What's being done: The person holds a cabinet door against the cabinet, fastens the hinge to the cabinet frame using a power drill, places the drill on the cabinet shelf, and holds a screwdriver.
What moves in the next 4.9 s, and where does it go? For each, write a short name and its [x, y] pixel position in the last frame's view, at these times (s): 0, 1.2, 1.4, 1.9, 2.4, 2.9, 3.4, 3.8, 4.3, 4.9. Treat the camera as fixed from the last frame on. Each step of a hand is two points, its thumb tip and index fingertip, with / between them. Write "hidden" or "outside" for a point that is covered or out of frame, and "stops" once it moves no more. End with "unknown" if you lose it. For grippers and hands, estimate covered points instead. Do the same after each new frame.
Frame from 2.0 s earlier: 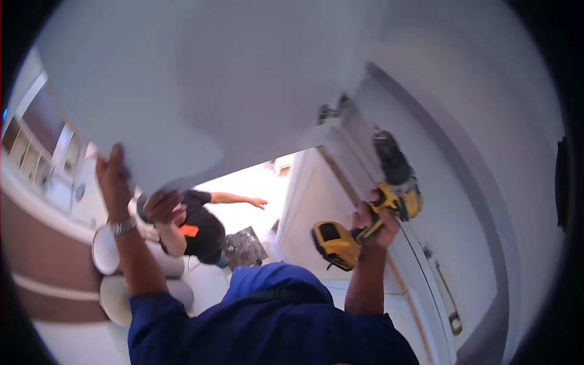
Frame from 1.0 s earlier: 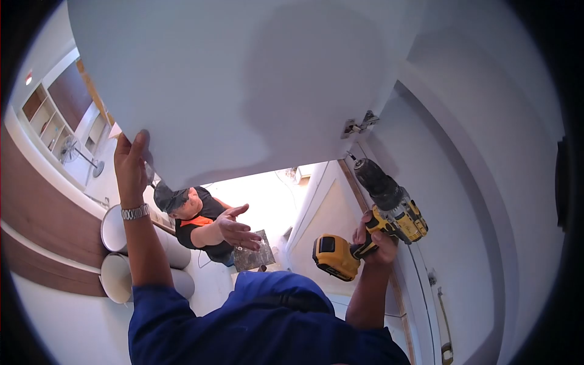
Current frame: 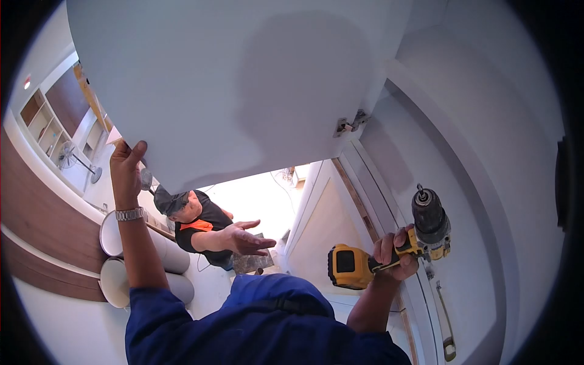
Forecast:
yellow and black cordless drill: [415, 242] [337, 239] [296, 243] [303, 254] [292, 266] [287, 267] [292, 269] [294, 267] [298, 268] [301, 266]
white cabinet door: [228, 80] [271, 74] stops
small metal drill bit: [421, 190] [371, 170] [369, 178] [363, 199] [349, 217] [346, 220] [350, 225] [350, 226] [362, 220] [368, 220]
left hand: [142, 142]/[141, 132] [318, 303]/[330, 237] [301, 284]/[305, 254] [310, 272]/[319, 252] [296, 274]/[303, 260] [293, 277]/[300, 261] [294, 278]/[299, 260] [294, 276]/[297, 256] [290, 274]/[291, 255] [294, 273]/[296, 253]
right hand: [404, 261]/[408, 225] [303, 273]/[324, 239] [300, 274]/[317, 233] [352, 205]/[340, 196] [323, 230]/[334, 229] [319, 237]/[330, 231] [323, 240]/[334, 232] [372, 218]/[350, 215] [385, 212]/[362, 206] [394, 211]/[372, 205]

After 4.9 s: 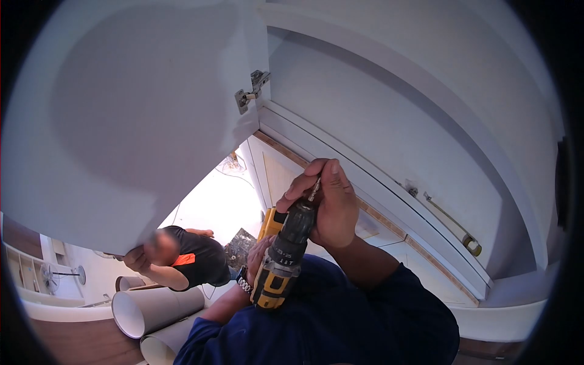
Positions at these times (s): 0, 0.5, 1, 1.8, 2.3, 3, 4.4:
yellow and black cordless drill: [281, 259] [281, 262] [271, 260] [274, 269] [270, 271] [271, 268] [257, 266]
small metal drill bit: [315, 189] [313, 194] [311, 190] [301, 206] [305, 215] [314, 201] hidden
left hand: [283, 260]/[273, 243] [282, 261]/[274, 241] [277, 249]/[268, 235] [285, 260]/[280, 247] [283, 263]/[280, 248] [293, 262]/[288, 236] [268, 276]/[250, 250]
right hand: [338, 163]/[309, 171] [329, 173]/[304, 183] [330, 166]/[303, 175] [318, 187]/[291, 198] [323, 193]/[296, 208] [337, 177]/[309, 191] [284, 159]/[267, 178]

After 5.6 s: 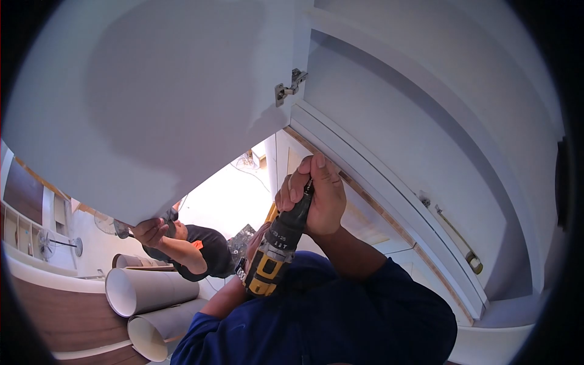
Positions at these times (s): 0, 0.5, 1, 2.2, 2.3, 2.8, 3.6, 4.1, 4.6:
yellow and black cordless drill: [275, 251] [276, 244] [260, 249] [216, 259] [213, 257] [219, 243] hidden hidden hidden
white cabinet door: [160, 91] [160, 91] [160, 91] [161, 99] [165, 111] [160, 117] [151, 94] [152, 75] [151, 68]
small metal drill bit: [310, 182] [320, 171] [311, 170] hidden hidden hidden hidden hidden hidden
left hand: [282, 248]/[279, 233] [288, 248]/[283, 234] [270, 251]/[266, 239] [226, 255]/[220, 252] [222, 253]/[220, 251] [226, 243]/[222, 243] [133, 223]/[120, 218] [133, 224]/[133, 214] [139, 225]/[137, 217]
right hand: [324, 158]/[305, 172] [338, 148]/[316, 157] [312, 147]/[303, 147] [207, 158]/[204, 166] [208, 158]/[204, 167] [206, 160]/[199, 171] [203, 166]/[205, 173] [237, 200]/[240, 191] [365, 144]/[373, 142]

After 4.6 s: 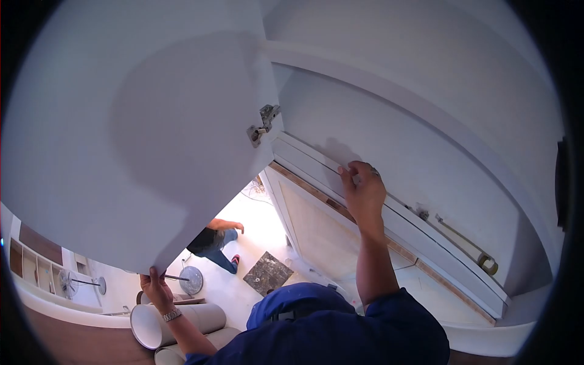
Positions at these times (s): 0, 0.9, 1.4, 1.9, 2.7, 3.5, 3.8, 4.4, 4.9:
white cabinet door: [137, 128] [156, 150] [150, 142] [137, 133] [100, 102] [111, 117] [127, 137] [143, 158] [142, 153]
left hand: [149, 268]/[148, 261] [150, 274]/[147, 264] [149, 271]/[148, 262] [132, 281]/[143, 262] [156, 297]/[167, 276] [141, 293]/[148, 269] [139, 291]/[147, 268] [142, 282]/[151, 264] [161, 275]/[173, 262]
right hand: [345, 169]/[353, 165] [335, 178]/[344, 168] [336, 180]/[346, 169] [338, 182]/[348, 173] [339, 184]/[350, 180] [337, 184]/[348, 180] [336, 181]/[346, 177] [326, 191]/[341, 176] [324, 190]/[340, 181]

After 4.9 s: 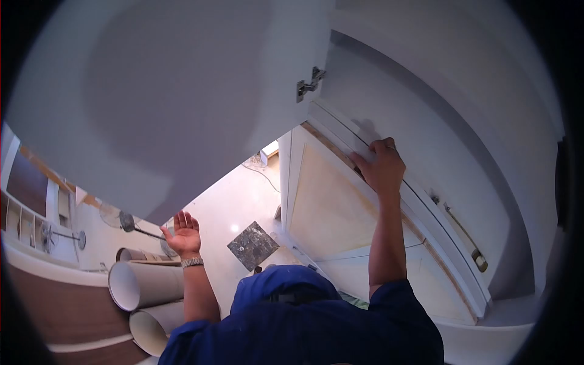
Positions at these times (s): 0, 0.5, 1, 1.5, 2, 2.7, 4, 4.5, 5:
white cabinet door: [169, 87] [181, 60] [186, 44] [190, 32] [185, 34] [161, 76] [167, 151] stops
left hand: [159, 226]/[175, 213] [161, 210]/[171, 201] [156, 197]/[165, 187] [158, 193]/[167, 183] [162, 196]/[173, 187] [161, 223]/[170, 213] [183, 236]/[188, 233] [186, 239]/[191, 236] [188, 241]/[193, 239]
right hand: [358, 156]/[373, 151] [362, 157]/[377, 154] [368, 154]/[380, 153] [369, 156]/[381, 155] [369, 154]/[380, 153] [360, 153]/[372, 152] [356, 150]/[371, 151] stops

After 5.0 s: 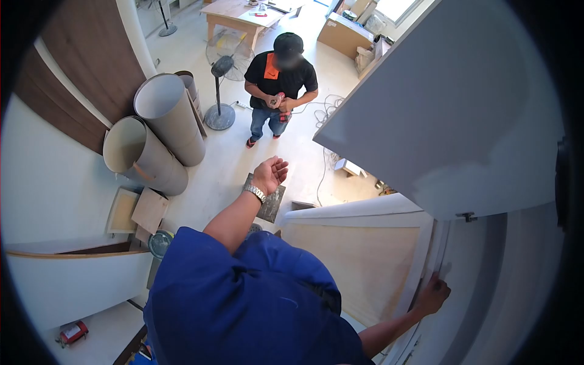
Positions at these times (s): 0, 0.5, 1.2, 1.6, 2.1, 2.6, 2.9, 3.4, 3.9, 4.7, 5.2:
red and black cordless drill: [279, 104] [279, 104] [279, 104] [279, 104] [279, 104] [279, 104] [279, 104] [278, 185] [323, 204] [370, 255] [386, 277]
left hand: [275, 157]/[280, 161] [268, 170]/[272, 175] [257, 189]/[260, 194] [251, 199]/[252, 203] [246, 202]/[248, 207] [247, 202]/[248, 207] [254, 200]/[254, 202] [266, 192]/[270, 179] [306, 215]/[302, 205] [332, 263]/[353, 246] [343, 266]/[354, 259]
right hand: [438, 273]/[438, 282] [438, 273]/[438, 282] [437, 273]/[438, 281] [437, 272]/[439, 280] [437, 272]/[439, 280] [437, 273]/[438, 281] [437, 273]/[438, 281] [448, 284]/[447, 288] [325, 229]/[329, 224] [393, 243]/[387, 238] [385, 263]/[385, 260]

